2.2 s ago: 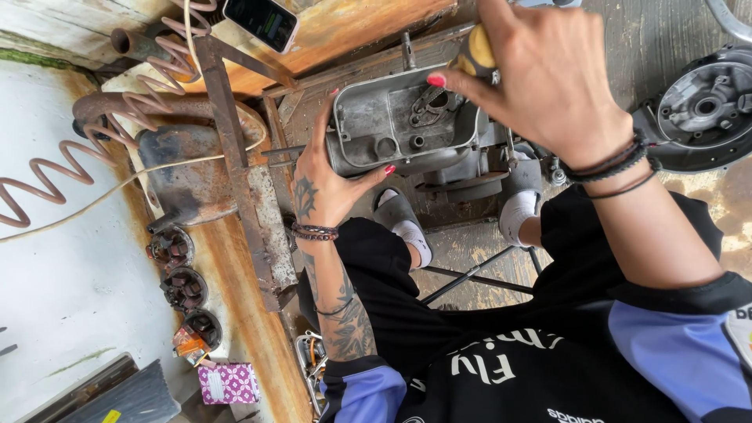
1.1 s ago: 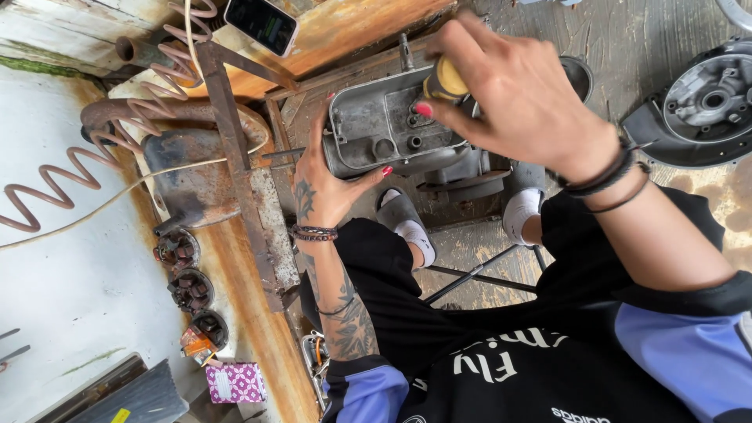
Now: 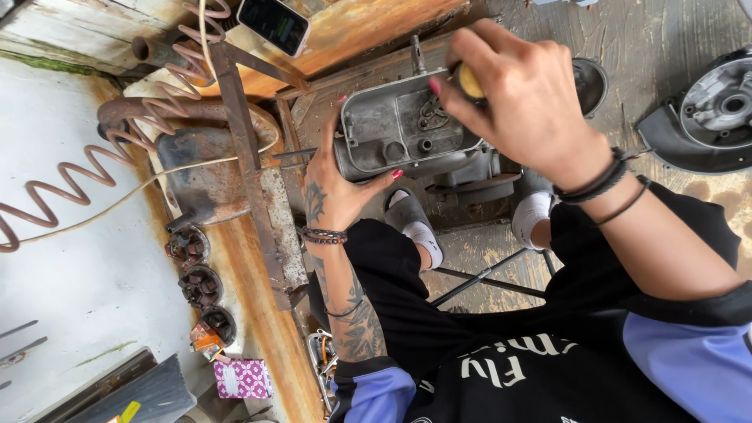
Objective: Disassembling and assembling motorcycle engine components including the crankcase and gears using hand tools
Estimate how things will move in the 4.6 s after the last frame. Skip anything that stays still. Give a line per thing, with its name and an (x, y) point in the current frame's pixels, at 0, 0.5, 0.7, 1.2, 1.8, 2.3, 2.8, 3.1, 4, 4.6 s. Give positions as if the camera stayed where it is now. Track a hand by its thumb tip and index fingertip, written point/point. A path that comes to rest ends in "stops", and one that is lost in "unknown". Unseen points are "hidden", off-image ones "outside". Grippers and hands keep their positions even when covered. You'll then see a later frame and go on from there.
yellow and grey screwdriver: (468, 82) (465, 74) (459, 93) (478, 76) (473, 99) (480, 83) (473, 76) (466, 90) (482, 83) (491, 73)
right hand: (438, 88)/(460, 69) (439, 81)/(454, 59) (452, 101)/(451, 76) (443, 86)/(476, 67) (453, 107)/(471, 74) (455, 97)/(478, 64) (442, 92)/(471, 48) (438, 98)/(469, 76) (445, 93)/(487, 64) (465, 66)/(508, 58)

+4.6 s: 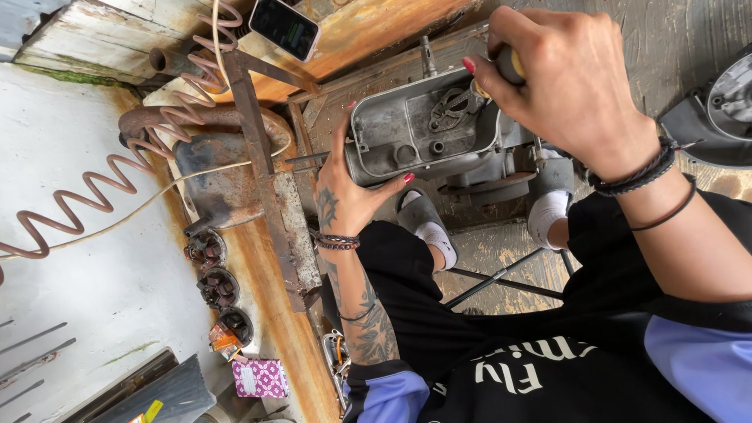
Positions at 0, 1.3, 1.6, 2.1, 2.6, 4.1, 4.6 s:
yellow and grey screwdriver: (499, 71) (481, 87) (465, 80) (472, 95) (476, 88) (491, 79) (487, 88)
left hand: (411, 175)/(347, 112) (411, 173)/(348, 108) (413, 175)/(350, 104) (411, 173)/(348, 106) (413, 176)/(348, 110) (390, 159)/(352, 108) (420, 174)/(353, 98)
right hand: (472, 65)/(516, 55) (481, 98)/(470, 61) (466, 95)/(470, 58) (460, 110)/(476, 65) (476, 94)/(479, 77) (485, 88)/(487, 65) (481, 99)/(485, 73)

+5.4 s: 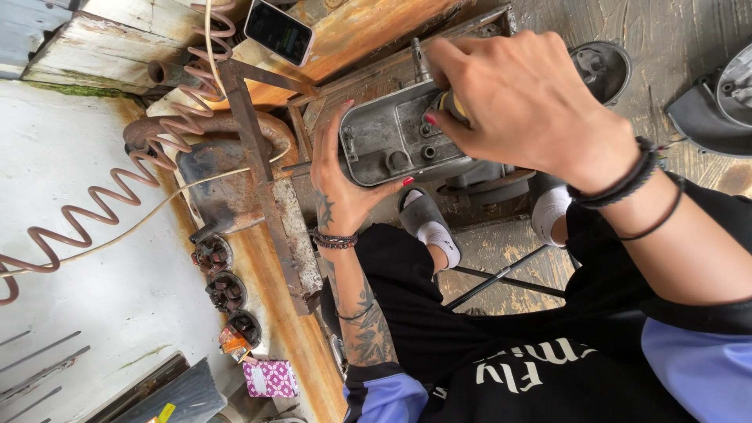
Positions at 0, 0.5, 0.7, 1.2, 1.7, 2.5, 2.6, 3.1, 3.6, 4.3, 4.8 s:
yellow and grey screwdriver: (452, 106) (454, 107) (455, 101) (468, 102) (465, 106) (491, 92) (487, 88) (455, 95) (462, 88) (452, 112) (454, 107)
right hand: (438, 110)/(467, 78) (440, 114)/(479, 86) (457, 117)/(457, 80) (460, 108)/(472, 77) (459, 125)/(485, 82) (500, 98)/(495, 79) (493, 102)/(485, 77) (469, 93)/(471, 85) (447, 95)/(483, 74) (468, 96)/(479, 95) (458, 118)/(483, 94)

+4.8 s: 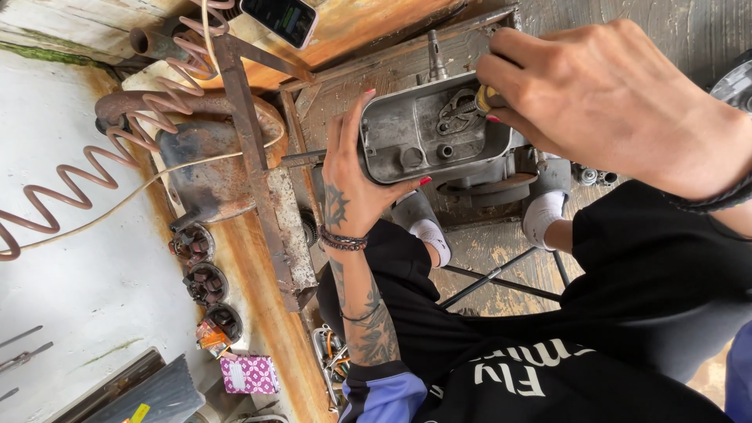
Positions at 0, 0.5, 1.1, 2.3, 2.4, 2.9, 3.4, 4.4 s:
yellow and grey screwdriver: (488, 99) (471, 114) (500, 82) (550, 35) (545, 40) (530, 51) (526, 57) (513, 100)
right hand: (490, 111)/(522, 87) (486, 102)/(503, 103) (490, 95)/(521, 79) (520, 22)/(545, 24) (514, 29)/(540, 26) outside/(540, 37) (540, 3)/(536, 43) (476, 99)/(496, 87)

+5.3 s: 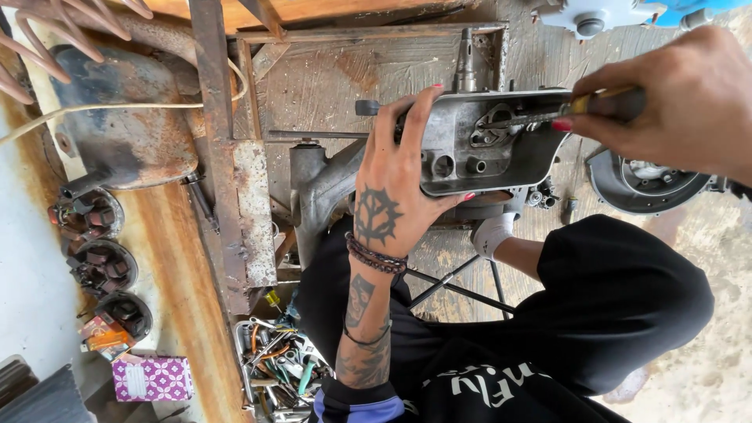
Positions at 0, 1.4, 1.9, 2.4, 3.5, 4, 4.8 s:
yellow and grey screwdriver: (593, 106) (585, 128) (586, 123) (588, 108) (550, 220) (549, 207) (556, 203)
left hand: (479, 198)/(435, 88) (491, 200)/(434, 90) (479, 198)/(432, 87) (477, 195)/(433, 90) (486, 209)/(465, 114) (444, 210)/(425, 103) (474, 205)/(441, 103)
right hand: (559, 133)/(575, 103) (569, 152)/(569, 110) (551, 139)/(563, 108) (549, 121)/(562, 110) (554, 227)/(560, 222) (564, 212)/(566, 207) (552, 130)/(553, 121)

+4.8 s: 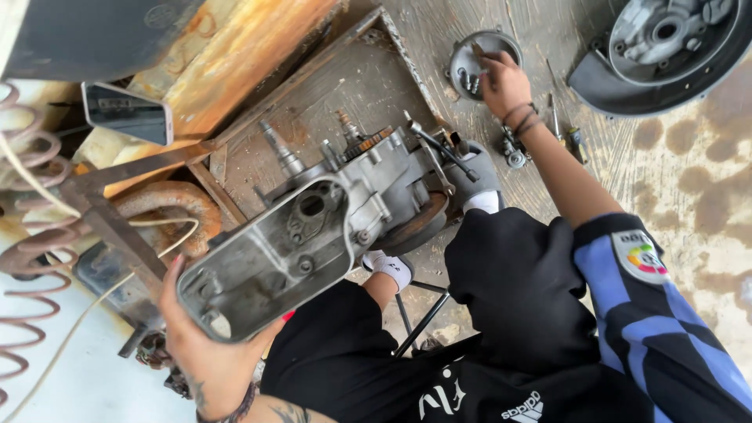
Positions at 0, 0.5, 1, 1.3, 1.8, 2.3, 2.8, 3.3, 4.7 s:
small flat grey gasket: (481, 54) (264, 265) (221, 272) (239, 257) (245, 259) (237, 266) (243, 262) (241, 262) (264, 236)
left hand: (284, 309)/(172, 261) (289, 291)/(156, 254) (293, 280)/(151, 251) stops
right hand: (483, 75)/(480, 64) (344, 187)/(357, 171) (291, 220)/(304, 234) (311, 214)/(309, 216) (310, 220)/(287, 205) (311, 228)/(267, 206) (311, 223)/(284, 206) (295, 203)/(293, 201) (323, 201)/(334, 189)

